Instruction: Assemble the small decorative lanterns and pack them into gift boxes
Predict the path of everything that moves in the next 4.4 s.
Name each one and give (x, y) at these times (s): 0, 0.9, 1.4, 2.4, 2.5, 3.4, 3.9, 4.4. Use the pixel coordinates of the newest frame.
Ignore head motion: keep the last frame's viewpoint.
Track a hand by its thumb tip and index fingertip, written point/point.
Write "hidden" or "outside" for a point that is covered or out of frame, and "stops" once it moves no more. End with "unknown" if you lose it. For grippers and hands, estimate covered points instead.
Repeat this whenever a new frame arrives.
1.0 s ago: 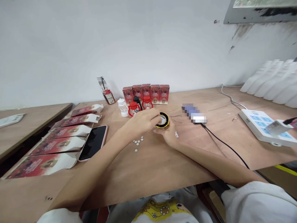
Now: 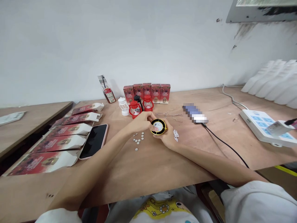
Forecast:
left hand: (158, 130)/(156, 122) (161, 123)/(159, 120) (159, 124)/(158, 122) (146, 126)/(142, 127) (145, 126)/(143, 127) (155, 116)/(154, 120) (154, 118)/(153, 122) (157, 118)/(158, 118)

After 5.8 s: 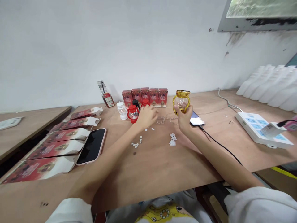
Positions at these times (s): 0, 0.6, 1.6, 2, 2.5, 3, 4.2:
gold lantern: (182, 102) (177, 104) (154, 133) (150, 131) stops
thin wire lantern handle: hidden hidden (143, 100) (145, 107) (143, 112) (141, 117) (143, 118)
left hand: (155, 115)/(157, 113) (163, 119)/(160, 120) (139, 95)/(142, 102) (141, 103)/(144, 107) (143, 112)/(152, 109) (144, 111)/(146, 114) (145, 113)/(144, 116)
right hand: (175, 106)/(183, 105) (178, 104)/(186, 105) (153, 121)/(150, 126) (150, 132)/(150, 126) (149, 133)/(148, 124) (149, 137)/(148, 125) (149, 139)/(148, 126)

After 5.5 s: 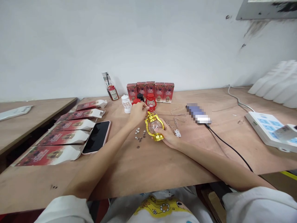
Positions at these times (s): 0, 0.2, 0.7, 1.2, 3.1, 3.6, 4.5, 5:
red gift box: (82, 115) (82, 115) (82, 115) (82, 115) (85, 98) (86, 79) (130, 85) (138, 88)
left hand: (148, 108)/(149, 110) (148, 107)/(149, 110) (149, 107)/(149, 110) (152, 106)/(150, 110) (94, 100)/(84, 88) (101, 79)/(76, 57) (144, 101)/(142, 82) (150, 103)/(150, 84)

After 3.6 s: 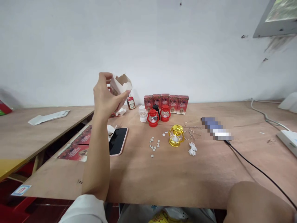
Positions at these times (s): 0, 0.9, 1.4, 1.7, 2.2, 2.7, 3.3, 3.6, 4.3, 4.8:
red gift box: (118, 93) (153, 98) (159, 101) (167, 102) (163, 106) (163, 105) (161, 109) (160, 111) (161, 113) (164, 116)
left hand: (130, 93)/(116, 78) (164, 112)/(164, 97) (169, 114)/(171, 98) (167, 119)/(166, 104) (166, 116)/(163, 98) (167, 112)/(162, 104) (163, 110)/(165, 106) (164, 114)/(165, 106) (162, 115)/(166, 107) (169, 127)/(167, 116)

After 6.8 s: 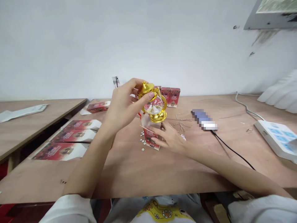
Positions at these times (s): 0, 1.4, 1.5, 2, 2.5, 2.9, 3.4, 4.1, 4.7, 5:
gold lantern: (154, 103) (158, 117) (158, 117) (157, 117) (157, 117) (157, 117) (159, 118) (158, 118) (157, 119) (157, 120)
left hand: (153, 95)/(150, 88) (159, 107)/(164, 106) (161, 111)/(164, 108) (163, 118)/(164, 107) (161, 123)/(165, 105) (160, 126)/(165, 106) (161, 124)/(164, 109) (162, 119)/(164, 109) (158, 125)/(161, 112) (157, 125)/(158, 114)
right hand: (153, 138)/(146, 129) (155, 140)/(150, 130) (155, 140)/(150, 130) (155, 140)/(150, 131) (154, 140)/(150, 131) (154, 140)/(150, 132) (154, 140)/(151, 131) (154, 140)/(150, 131) (155, 140)/(150, 132) (154, 140)/(150, 135)

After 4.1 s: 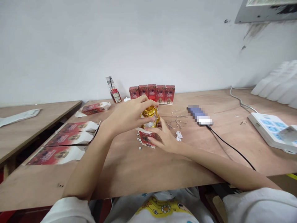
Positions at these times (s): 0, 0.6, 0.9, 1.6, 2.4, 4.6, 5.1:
gold lantern: (150, 116) (150, 118) (150, 118) (152, 125) (151, 127) hidden hidden
red gift box: (148, 138) (148, 138) (148, 137) (149, 136) (150, 135) (180, 93) (180, 95)
left hand: (155, 117)/(157, 107) (152, 123)/(154, 110) (151, 123)/(152, 112) (149, 125)/(151, 122) (143, 117)/(143, 107) (137, 120)/(139, 101) (120, 124)/(124, 106)
right hand: (149, 138)/(145, 130) (150, 138)/(145, 131) (149, 139)/(145, 133) (149, 140)/(162, 117) (154, 137)/(152, 134) (175, 102)/(184, 93) (174, 97)/(184, 92)

